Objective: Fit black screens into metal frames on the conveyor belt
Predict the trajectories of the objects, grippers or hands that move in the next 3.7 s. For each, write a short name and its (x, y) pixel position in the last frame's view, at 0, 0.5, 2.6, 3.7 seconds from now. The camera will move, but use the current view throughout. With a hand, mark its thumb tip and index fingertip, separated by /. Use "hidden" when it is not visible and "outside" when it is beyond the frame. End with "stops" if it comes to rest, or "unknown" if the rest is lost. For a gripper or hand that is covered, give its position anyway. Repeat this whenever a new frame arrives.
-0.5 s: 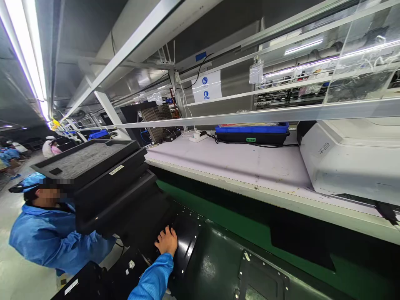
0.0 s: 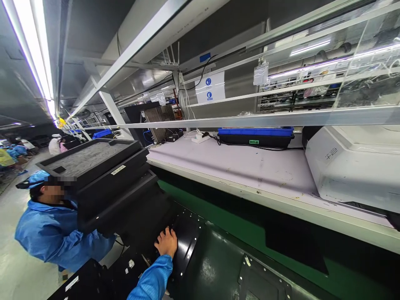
glossy black screen: (295, 245) (295, 245) outside outside
black cover plate with labels: (183, 242) (174, 241) (177, 245) (177, 245)
left hand: (170, 231)/(167, 228) (167, 232)/(162, 232) (242, 297)/(243, 294) outside

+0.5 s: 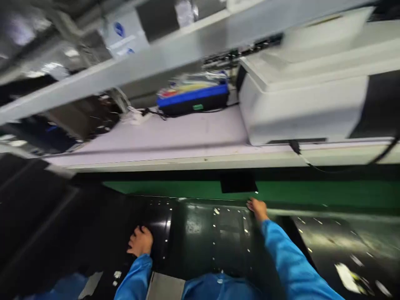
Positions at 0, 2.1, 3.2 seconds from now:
glossy black screen: (238, 182) (237, 251) (233, 254)
left hand: (143, 227)/(139, 229) (217, 243)/(218, 238) (222, 259)/(216, 256)
right hand: (251, 197)/(250, 200) (241, 234)/(240, 236) (235, 232)/(238, 237)

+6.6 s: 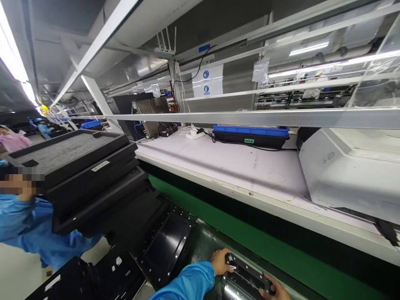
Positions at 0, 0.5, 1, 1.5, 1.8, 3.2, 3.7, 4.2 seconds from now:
metal frame with three windows: (244, 285) (243, 289) outside outside outside outside (242, 288) outside
glossy black screen: (241, 289) (243, 294) outside outside outside outside (241, 291) outside
left hand: (233, 275)/(231, 254) (237, 274)/(230, 257) (231, 268)/(228, 257) (229, 267)/(226, 257) (228, 267)/(225, 258) unknown

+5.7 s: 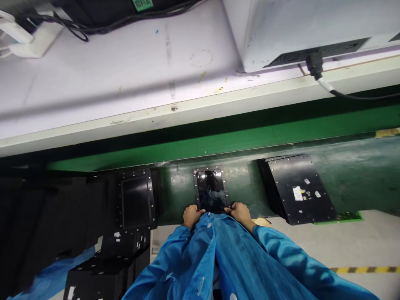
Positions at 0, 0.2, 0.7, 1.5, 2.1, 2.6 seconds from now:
black cover plate with labels: (137, 201) (137, 201) (137, 201) (137, 201) (137, 196) (158, 199)
left hand: (204, 211)/(199, 215) (202, 199)/(196, 198) (197, 173)/(193, 173) (198, 172)/(195, 176) (159, 199)/(139, 194) (147, 207)/(139, 194)
right hand: (226, 210)/(231, 212) (227, 198)/(230, 197) (217, 169)/(221, 165) (218, 169)/(221, 165) (226, 180)/(227, 178) (202, 197)/(202, 196)

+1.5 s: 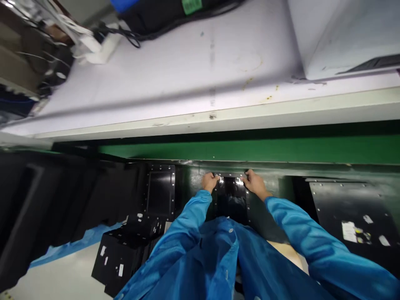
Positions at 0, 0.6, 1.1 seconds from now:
black cover plate with labels: (160, 191) (160, 190) (179, 198)
left hand: (218, 177)/(214, 180) (178, 196)/(161, 188) (169, 203)/(162, 189)
right hand: (241, 177)/(245, 174) (249, 192)/(250, 189) (221, 204)/(220, 203)

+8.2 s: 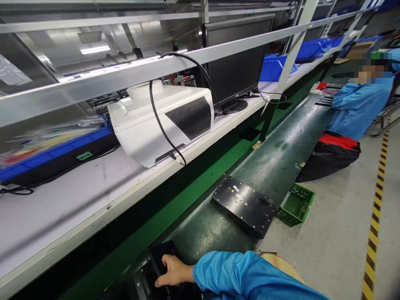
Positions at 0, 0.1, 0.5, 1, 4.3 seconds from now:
black cover plate with labels: (145, 285) (147, 286) (158, 289) outside outside
metal frame with three windows: (166, 267) (166, 268) (180, 260) (198, 236) (200, 247)
right hand: (154, 291)/(164, 270) (157, 286)/(166, 267) (173, 239)/(173, 242) (193, 210)/(194, 214) (218, 229)/(215, 225)

